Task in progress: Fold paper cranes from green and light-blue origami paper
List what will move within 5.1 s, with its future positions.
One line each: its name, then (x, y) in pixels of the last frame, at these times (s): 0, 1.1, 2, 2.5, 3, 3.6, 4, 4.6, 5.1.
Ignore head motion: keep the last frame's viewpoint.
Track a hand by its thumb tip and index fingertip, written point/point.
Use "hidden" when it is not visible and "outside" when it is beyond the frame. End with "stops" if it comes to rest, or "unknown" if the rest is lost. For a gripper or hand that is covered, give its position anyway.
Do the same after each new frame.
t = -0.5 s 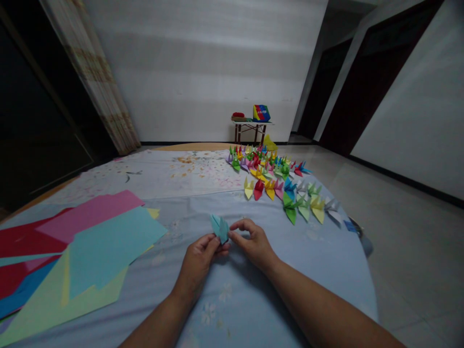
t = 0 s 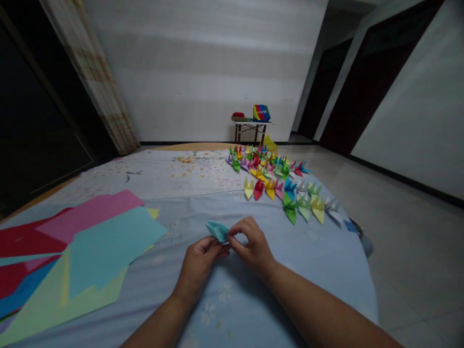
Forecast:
left hand: (226, 242)/(229, 238) (226, 240)/(230, 234) (228, 242)/(226, 233) (229, 244)/(226, 239) (223, 240)/(221, 231) (223, 238)/(219, 234) (222, 239)/(217, 230) (222, 241)/(221, 234) (221, 238)/(220, 233)
right hand: (231, 238)/(230, 238) (230, 237)/(228, 230) (232, 236)/(231, 236) (229, 237)/(232, 239) (228, 236)/(233, 239) (226, 240)/(232, 241) (225, 242)/(231, 242) stops

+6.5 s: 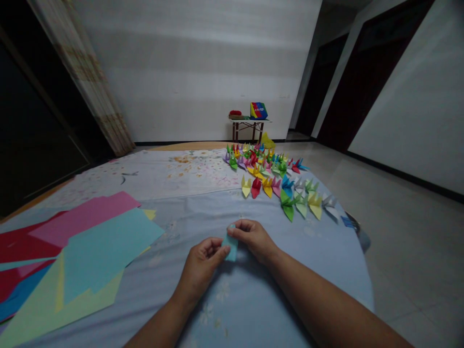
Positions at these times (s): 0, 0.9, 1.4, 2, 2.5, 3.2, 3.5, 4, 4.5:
left hand: (230, 247)/(229, 246) (221, 240)/(221, 240) (223, 243)/(224, 243) (220, 240)/(215, 236) (222, 242)/(217, 238) (224, 245)/(221, 238) (225, 246)/(221, 239) (223, 241)/(225, 241) (228, 246)/(228, 242)
right hand: (229, 232)/(230, 233) (228, 238)/(226, 239) (226, 239)/(225, 241) (226, 239)/(226, 240) (224, 244)/(226, 243) (224, 238)/(226, 245) (228, 229)/(224, 244) (230, 230)/(231, 237) (230, 229)/(232, 236)

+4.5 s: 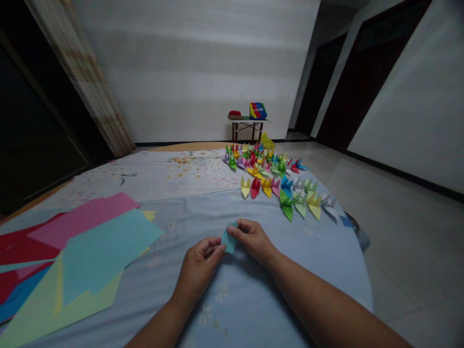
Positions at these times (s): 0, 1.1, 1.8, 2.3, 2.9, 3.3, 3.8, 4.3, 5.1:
light-blue paper crane: (230, 239) (229, 240) (228, 245) (228, 246) (227, 247) (227, 246) (224, 232) (216, 229) (217, 232)
left hand: (227, 247)/(227, 243) (223, 246)/(224, 236) (230, 247)/(231, 247) (234, 255)/(234, 253) (235, 255)/(233, 257) (233, 253)/(233, 256) (226, 242)/(229, 240) (225, 243)/(226, 232) (216, 237)/(225, 232)
right hand: (229, 230)/(231, 237) (228, 231)/(226, 236) (224, 235)/(228, 243) (227, 233)/(231, 242) (226, 232)/(229, 240) (226, 233)/(228, 238) (232, 227)/(227, 217) (225, 237)/(223, 227) (226, 236)/(225, 226)

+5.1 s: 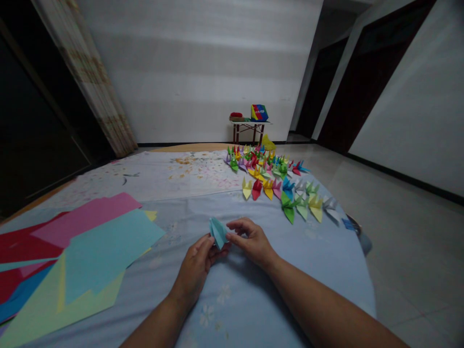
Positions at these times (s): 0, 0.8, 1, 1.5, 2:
light-blue paper crane: (219, 233) (224, 239) (224, 241) (219, 241) (219, 245)
left hand: (217, 238)/(227, 233) (219, 237)/(220, 230) (220, 238)/(223, 233) (219, 237)/(222, 241) (213, 234)/(217, 239)
right hand: (228, 237)/(227, 227) (227, 238)/(232, 241) (226, 239)/(228, 239) (228, 246)/(228, 245) (227, 254)/(223, 252)

